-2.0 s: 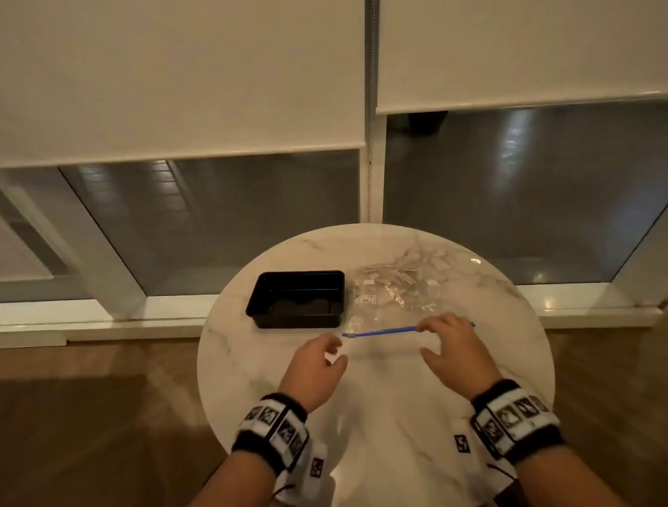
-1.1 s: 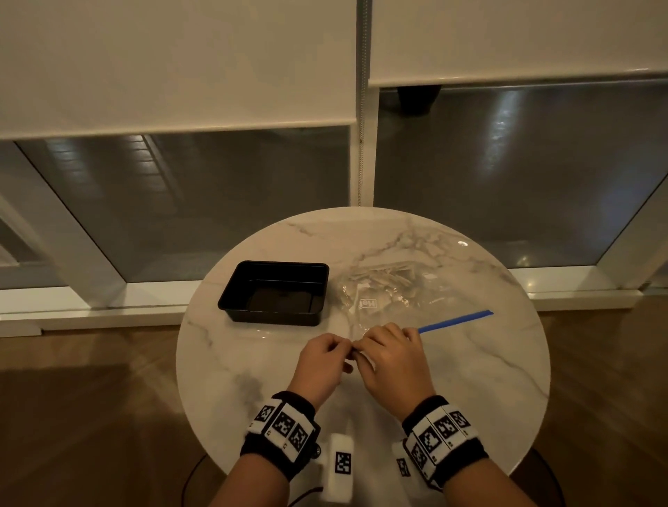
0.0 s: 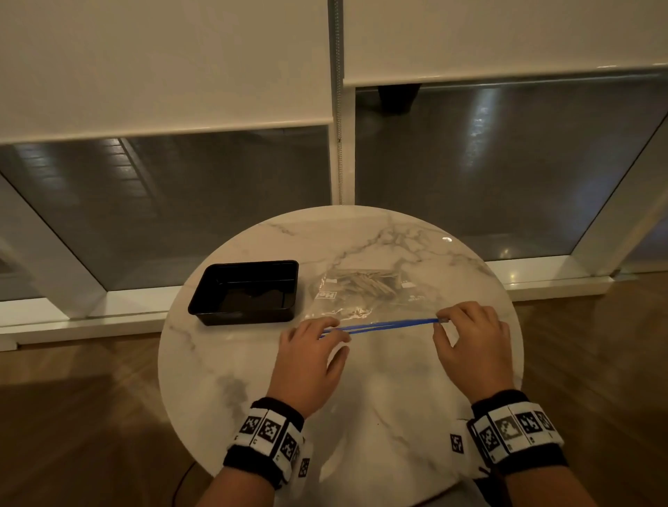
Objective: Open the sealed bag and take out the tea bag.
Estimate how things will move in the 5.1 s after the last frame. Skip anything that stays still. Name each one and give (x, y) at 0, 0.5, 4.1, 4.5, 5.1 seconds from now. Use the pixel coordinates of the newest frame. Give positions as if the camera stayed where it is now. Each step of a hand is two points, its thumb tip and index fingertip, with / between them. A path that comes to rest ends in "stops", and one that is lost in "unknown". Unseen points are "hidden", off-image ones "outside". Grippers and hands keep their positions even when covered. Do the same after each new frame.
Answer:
clear zip bag with blue seal: (371, 298) (367, 296) (380, 285) (375, 280) (396, 293)
left hand: (344, 350)/(349, 344) (354, 334)/(354, 337) (351, 322)/(358, 318) (337, 304)/(344, 304) (362, 320)/(358, 321)

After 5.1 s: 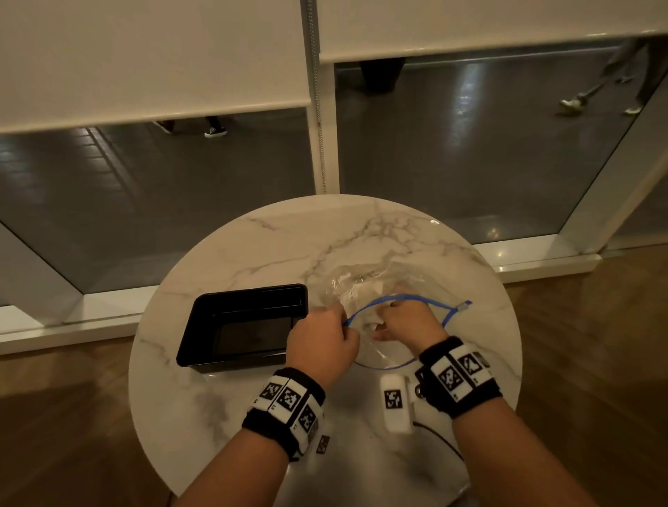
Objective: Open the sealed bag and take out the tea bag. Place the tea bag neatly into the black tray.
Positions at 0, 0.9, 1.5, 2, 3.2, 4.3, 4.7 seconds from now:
black plastic tray: (246, 326) (246, 326) (246, 326) (246, 326) (246, 326) (286, 343) (292, 352)
stack of white tea bags: (378, 319) (365, 318) (306, 347) (306, 350) (314, 348) (323, 353) (333, 371)
white tea bag: hidden hidden (280, 332) (285, 332) (215, 309) (247, 333) (259, 335)
left hand: (349, 327)/(345, 327) (326, 323)/(333, 324) (288, 340)/(302, 326) (286, 335)/(311, 331) (206, 298)/(212, 301) (242, 319)/(244, 319) (250, 327)/(256, 325)
right hand: (371, 315)/(376, 317) (380, 324)/(369, 319) (306, 342)/(305, 336) (304, 347)/(291, 339) (313, 347)/(309, 342) (321, 353)/(318, 348) (330, 371)/(328, 369)

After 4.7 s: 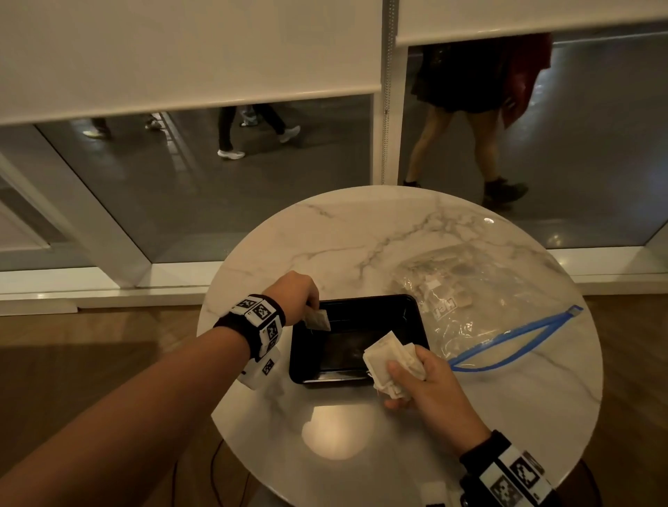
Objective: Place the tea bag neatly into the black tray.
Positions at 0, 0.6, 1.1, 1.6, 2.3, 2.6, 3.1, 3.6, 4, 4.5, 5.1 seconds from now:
stack of white tea bags: (392, 364) (394, 361) (399, 351) (395, 324) (398, 329) (406, 332) (404, 337) (401, 338) (377, 345) (360, 355) (268, 341)
white tea bag: hidden hidden hidden (387, 306) (361, 313) (317, 323) (320, 317) (319, 316) (319, 316) (319, 316) hidden
white tea bag: hidden hidden hidden hidden (392, 304) (395, 314) (392, 319) (390, 319) (364, 319) (350, 322) (321, 322)
left hand: (308, 310)/(313, 309) (309, 304)/(313, 307) (331, 286)/(328, 287) (377, 299)/(374, 300) (344, 301)/(347, 295) (306, 314)/(313, 315) (307, 308)/(314, 310) (318, 293)/(321, 293) (379, 341)/(383, 322) (359, 350)/(363, 322) (263, 341)/(254, 327)
right hand: (389, 363)/(386, 361) (390, 360)/(389, 360) (398, 348)/(393, 343) (395, 313)/(387, 312) (405, 314)/(391, 311) (412, 321)/(402, 321) (409, 327)/(398, 327) (408, 327)/(397, 327) (385, 325)/(366, 324) (359, 314)/(354, 311) (331, 327)/(332, 320)

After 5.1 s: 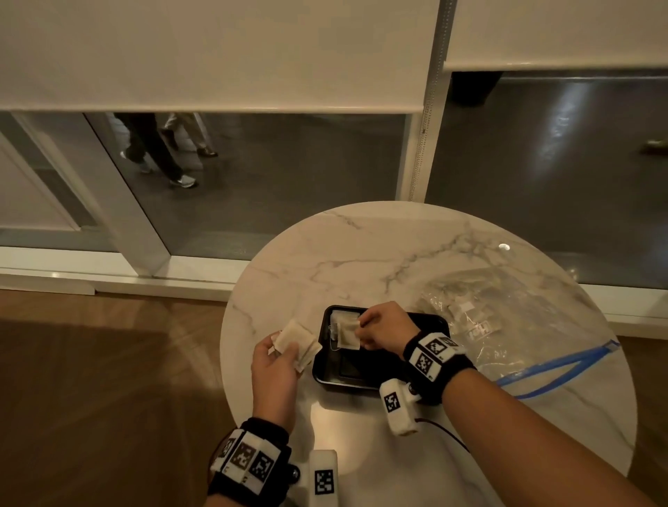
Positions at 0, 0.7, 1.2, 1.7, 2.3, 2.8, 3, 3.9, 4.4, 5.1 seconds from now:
stack of white tea bags: (297, 345) (309, 344) (309, 344) (309, 344) (309, 345) (319, 335) (327, 340) (306, 355) stops
white tea bag: hidden hidden hidden hidden hidden (336, 320) (342, 322) (338, 343) stops
left hand: (292, 344)/(285, 329) (306, 345)/(300, 331) (306, 345)/(299, 330) (305, 345)/(298, 330) (304, 344)/(297, 329) (328, 328)/(311, 316) (337, 333)/(323, 321) (311, 346)/(305, 340) stops
right hand: (357, 338)/(359, 331) (348, 331)/(350, 324) (346, 330)/(358, 324) (346, 331)/(354, 330) (356, 326)/(363, 324) (345, 324)/(345, 322) (350, 328)/(350, 327) (348, 350)/(351, 344) (345, 350)/(350, 343) (352, 340)/(350, 340)

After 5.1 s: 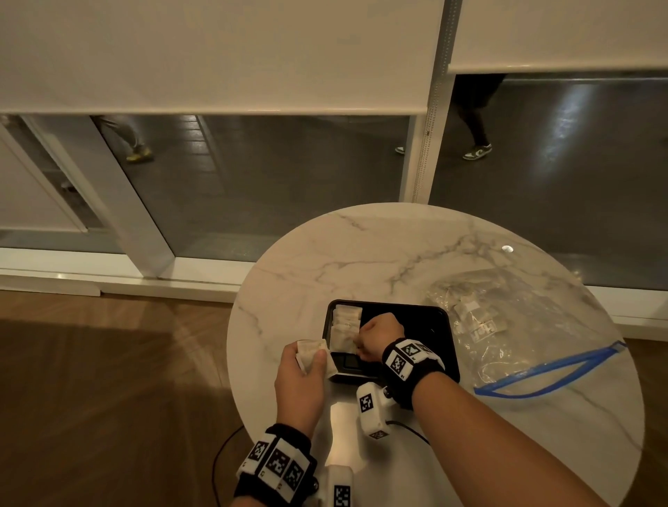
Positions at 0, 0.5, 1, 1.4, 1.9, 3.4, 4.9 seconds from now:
stack of white tea bags: (314, 355) (320, 351) (333, 348) (306, 347) (310, 355) hidden hidden
white tea bag: hidden hidden (340, 341) (353, 329) (344, 350) stops
white tea bag: hidden hidden hidden hidden hidden (326, 341) (342, 357)
left hand: (320, 349)/(314, 344) (326, 344)/(318, 335) (329, 345)/(341, 336) (304, 342)/(313, 337) (310, 348)/(317, 345) (327, 340)/(325, 335) (320, 361)/(311, 345)
right hand: (358, 341)/(357, 340) (364, 319)/(362, 321) (351, 348)/(352, 347) (367, 328)/(367, 327) (350, 341)/(347, 343) (339, 334)/(335, 328) (357, 358)/(358, 346)

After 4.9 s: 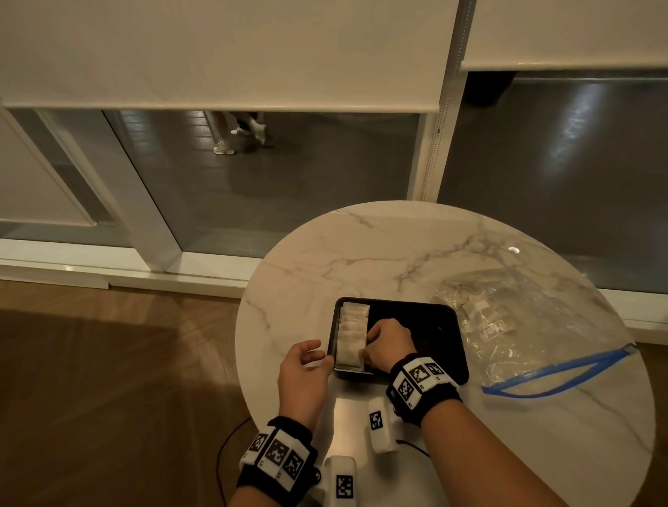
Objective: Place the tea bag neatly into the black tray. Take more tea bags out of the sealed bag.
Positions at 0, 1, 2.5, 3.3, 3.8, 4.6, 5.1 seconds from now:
clear zip bag with blue seal: (524, 331) (535, 333) (513, 316) (514, 311) (529, 303) (566, 305) (547, 292)
small bunch of tea bags: hidden hidden hidden hidden (509, 312) (527, 321) (526, 299)
left hand: (328, 357)/(320, 340) (495, 397)/(526, 389) (491, 409)/(512, 353) (492, 395)/(509, 341) (482, 347)/(497, 299) (498, 336)/(534, 286) (494, 325)/(532, 268)
right hand: (364, 355)/(366, 343) (548, 396)/(537, 386) (476, 305)/(481, 293) (490, 306)/(502, 290) (502, 299)/(500, 309) (524, 310)/(513, 315) (542, 299)/(540, 309)

